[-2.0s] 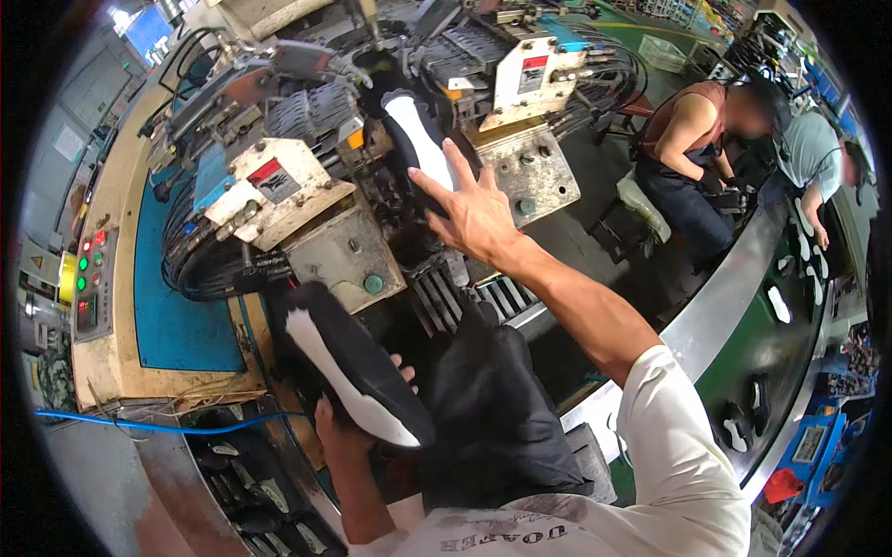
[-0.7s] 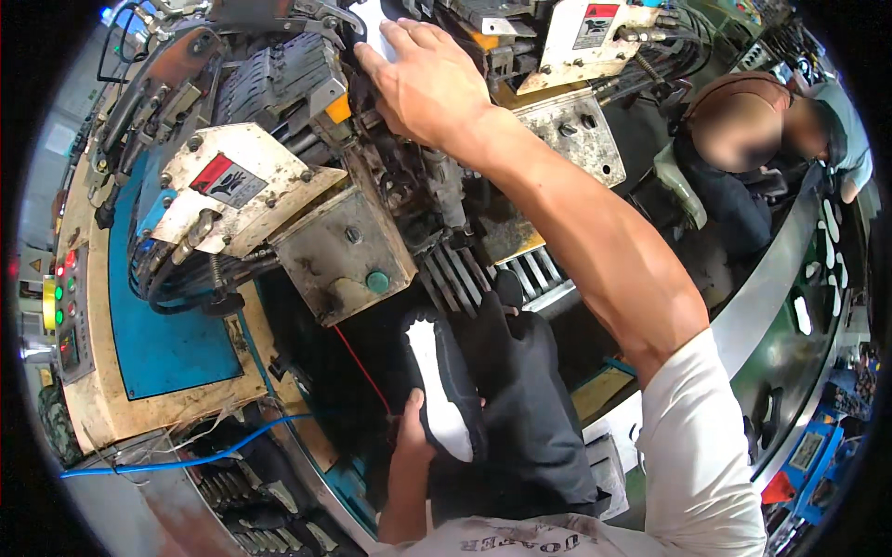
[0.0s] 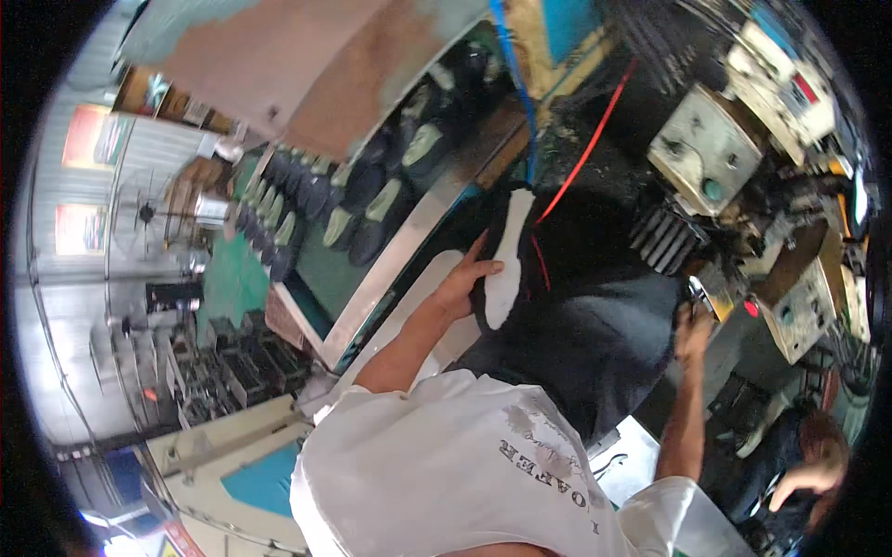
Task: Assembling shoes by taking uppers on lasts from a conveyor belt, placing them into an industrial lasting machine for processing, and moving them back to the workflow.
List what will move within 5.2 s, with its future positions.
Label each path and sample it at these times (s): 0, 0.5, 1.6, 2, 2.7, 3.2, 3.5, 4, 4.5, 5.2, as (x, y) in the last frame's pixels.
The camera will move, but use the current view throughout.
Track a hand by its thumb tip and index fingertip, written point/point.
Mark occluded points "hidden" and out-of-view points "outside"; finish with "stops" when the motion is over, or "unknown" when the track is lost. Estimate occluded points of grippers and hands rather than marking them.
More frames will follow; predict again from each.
black shoe upper on a last with white insole: (506, 258) (276, 311) hidden hidden hidden hidden hidden hidden hidden hidden
black shoe upper on a last with white insole: (859, 195) (859, 195) (859, 195) (859, 195) (859, 195) (859, 195) (859, 195) (859, 195) (859, 195) (818, 239)
black shoe upper on a last with white insole: hidden hidden (574, 546) (554, 541) (596, 511) (670, 398) (640, 383) (643, 354) (617, 313) (808, 377)
left hand: (500, 266)/(488, 236) (327, 298)/(296, 282) (531, 288)/(543, 277) (611, 334)/(622, 329) (650, 448)/(663, 441) (644, 390)/(693, 342) (617, 381)/(654, 348) (653, 293)/(664, 270) (615, 241)/(612, 235) (833, 214)/(823, 219)
right hand: (687, 308)/(697, 296) (680, 318)/(693, 305) (644, 480)/(651, 477) (509, 550)/outside (582, 502)/(582, 499) (612, 391)/(676, 378) (593, 386)/(651, 373) (615, 365)/(665, 332) (593, 373)/(597, 334) (747, 402)/(785, 382)

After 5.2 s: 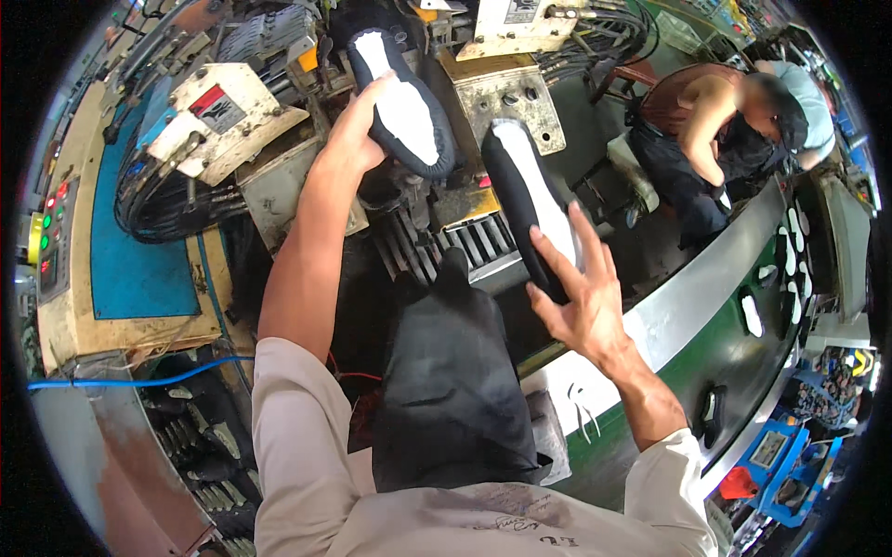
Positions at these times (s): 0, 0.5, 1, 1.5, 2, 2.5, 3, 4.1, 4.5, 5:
black shoe upper on a last with white insole: (400, 104) (279, 271) (333, 391) (366, 350) (393, 303) (379, 358) (371, 451) (339, 552) (314, 541) (312, 541)
black shoe upper on a last with white insole: (532, 206) (397, 74) (382, 75) (358, 38) (346, 7) (363, 13) stops
left hand: (376, 71)/(393, 81) (309, 314)/(307, 266) (348, 412)/(353, 363) (343, 357)/(390, 339) (377, 309)/(409, 306) (374, 354)/(383, 334) (380, 453)/(371, 412) (341, 538)/(333, 556) (329, 545)/(305, 549) (335, 554)/(319, 552)
right hand: (538, 292)/(534, 234) (418, 146)/(399, 91) (395, 145)/(375, 91) (366, 85)/(356, 49) (342, 32)/(343, 15) (358, 99)/(350, 62) (359, 352)/(361, 342) (372, 382)/(371, 373) (377, 378)/(375, 370) (387, 378)/(385, 365)

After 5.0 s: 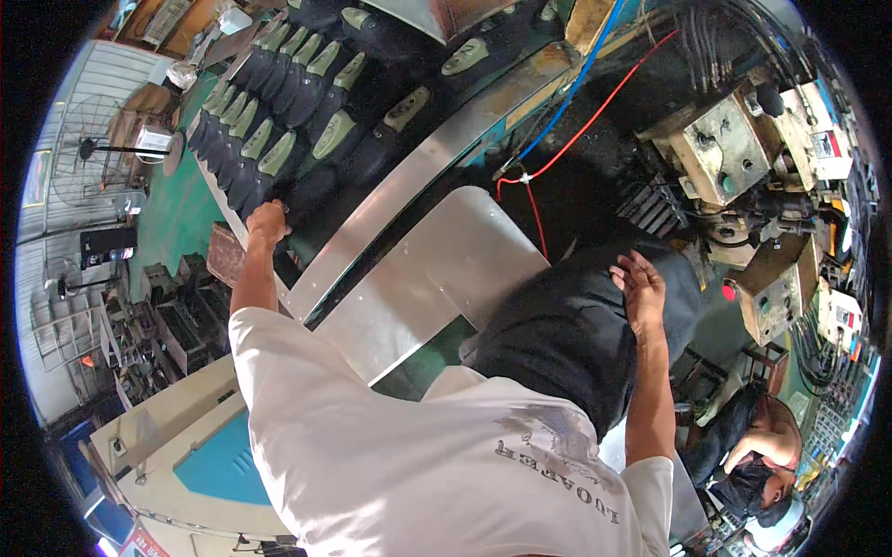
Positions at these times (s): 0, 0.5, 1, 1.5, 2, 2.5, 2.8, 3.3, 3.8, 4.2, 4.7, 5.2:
black shoe upper on a last with white insole: (849, 232) (849, 232) (849, 232) (849, 232) (849, 232) (849, 232) (849, 232) (813, 252) (401, 198) (319, 217) (316, 209) (312, 221)
left hand: (286, 232)/(277, 210) (271, 228)/(263, 214) (294, 219)/(278, 192) (288, 205)/(280, 188) (470, 217)/(469, 202) (738, 196)/(736, 184) (814, 233)/(799, 235) (809, 266)/(817, 236) (394, 240)/(355, 190) (325, 239)/(285, 217) (320, 232)/(285, 217) (407, 233)/(398, 211)
right hand: (636, 262)/(632, 253) (633, 263)/(627, 252) (632, 262)/(627, 253) (632, 261)/(628, 250) (672, 276)/(680, 264) (665, 300)/(676, 294) (673, 303)/(681, 298) (679, 302)/(686, 295) (677, 294)/(687, 284) (674, 301)/(684, 291) (676, 305)/(686, 295) (677, 297)/(688, 287)

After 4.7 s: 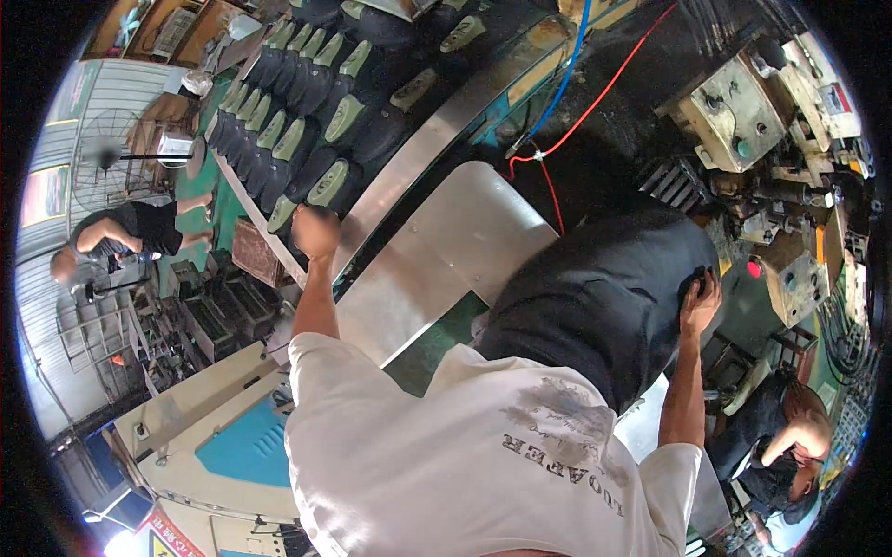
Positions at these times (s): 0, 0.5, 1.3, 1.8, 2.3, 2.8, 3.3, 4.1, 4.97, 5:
black shoe upper on a last with white insole: (603, 512) (603, 512) (603, 512) (607, 518) (675, 497) (715, 338) (693, 322) (674, 254) (666, 276) (665, 274)
left hand: (335, 218)/(301, 205) (416, 212)/(406, 191) (645, 265)/(659, 262) (647, 252)/(658, 255) (685, 381)/(700, 377) (719, 351)/(758, 325) (697, 337)/(728, 326) (661, 182)/(656, 177) (657, 195)/(667, 195) (658, 194)/(668, 195)
right hand: (697, 281)/(708, 271) (698, 273)/(710, 262) (510, 491)/(508, 496) (511, 481)/(533, 496) (600, 442)/(590, 448) (674, 346)/(730, 359) (642, 337)/(708, 341) (634, 317)/(652, 273) (642, 295)/(673, 287) (641, 294)/(665, 286)

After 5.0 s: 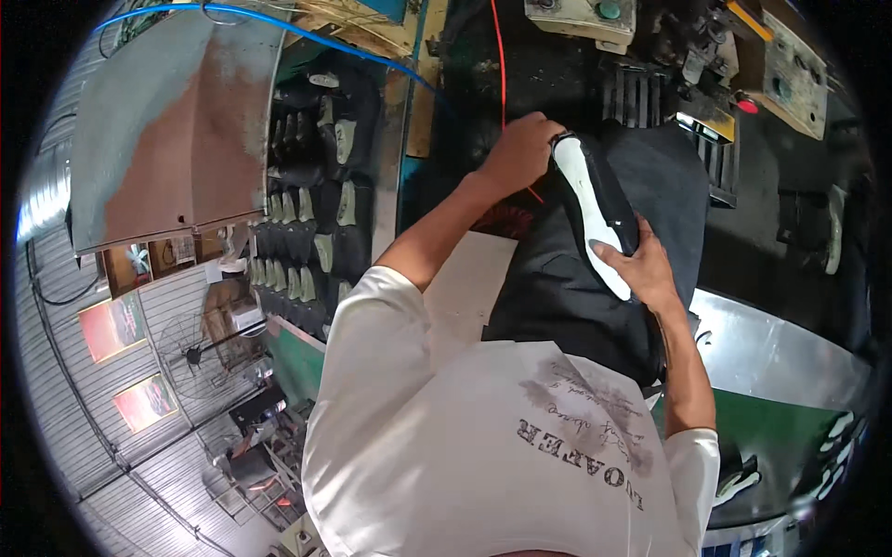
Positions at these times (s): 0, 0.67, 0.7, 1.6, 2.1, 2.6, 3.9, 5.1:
black shoe upper on a last with white insole: (595, 216) (627, 194) (643, 203) (614, 188) (783, 64) hidden hidden hidden
left hand: (548, 142)/(560, 132) (587, 187)/(601, 119) (602, 195)/(616, 118) (577, 127)/(574, 132) (623, 81)/(623, 78) (653, 145)/(651, 132) (636, 145)/(638, 134) (596, 106)/(600, 92)
right hand: (596, 247)/(636, 212) (638, 256)/(687, 200) (639, 259)/(687, 204) (614, 262)/(638, 186) (750, 182)/(767, 118) unknown

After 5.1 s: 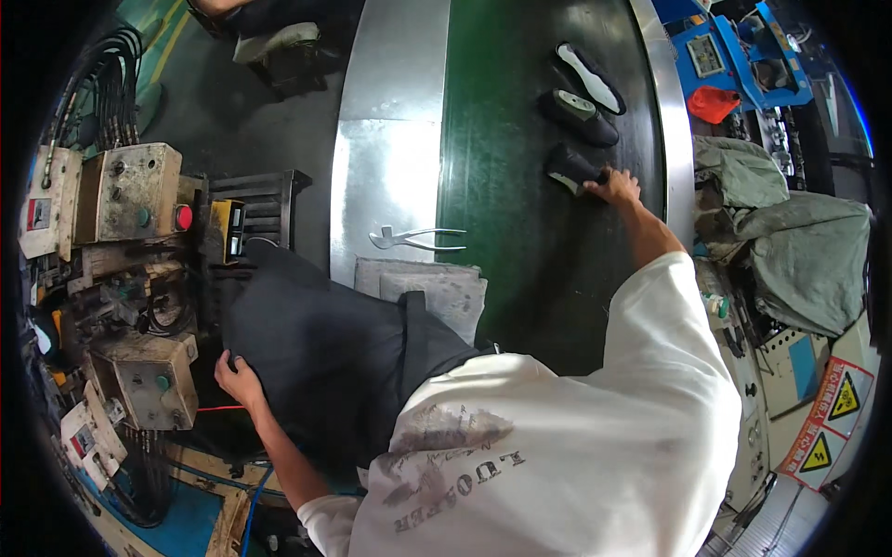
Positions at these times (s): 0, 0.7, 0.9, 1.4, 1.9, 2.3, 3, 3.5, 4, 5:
black shoe upper on a last with white insole: (42, 338) (42, 338) hidden hidden hidden hidden hidden (56, 354) (115, 438) (216, 362)
black shoe upper on a last with white insole: (580, 173) (351, 243) (267, 325) (259, 385) (264, 378) (262, 390) (267, 368) (160, 238) (71, 296) (55, 299)
left hand: (234, 358)/(224, 352) (267, 226)/(285, 200) (192, 312)/(201, 276) (269, 413)/(212, 394) (258, 404)/(229, 393) (235, 389)/(230, 383) (239, 379)/(243, 374) (74, 300)/(84, 280) (151, 428)/(151, 394) (223, 370)/(239, 340)
right hand: (587, 187)/(605, 170) (397, 309)/(398, 218) (284, 363)/(298, 305) (304, 353)/(239, 328) (317, 348)/(251, 326) (307, 398)/(247, 397) (317, 373)/(282, 389) (215, 266)/(172, 261) (106, 301)/(81, 311) (61, 305)/(51, 302)

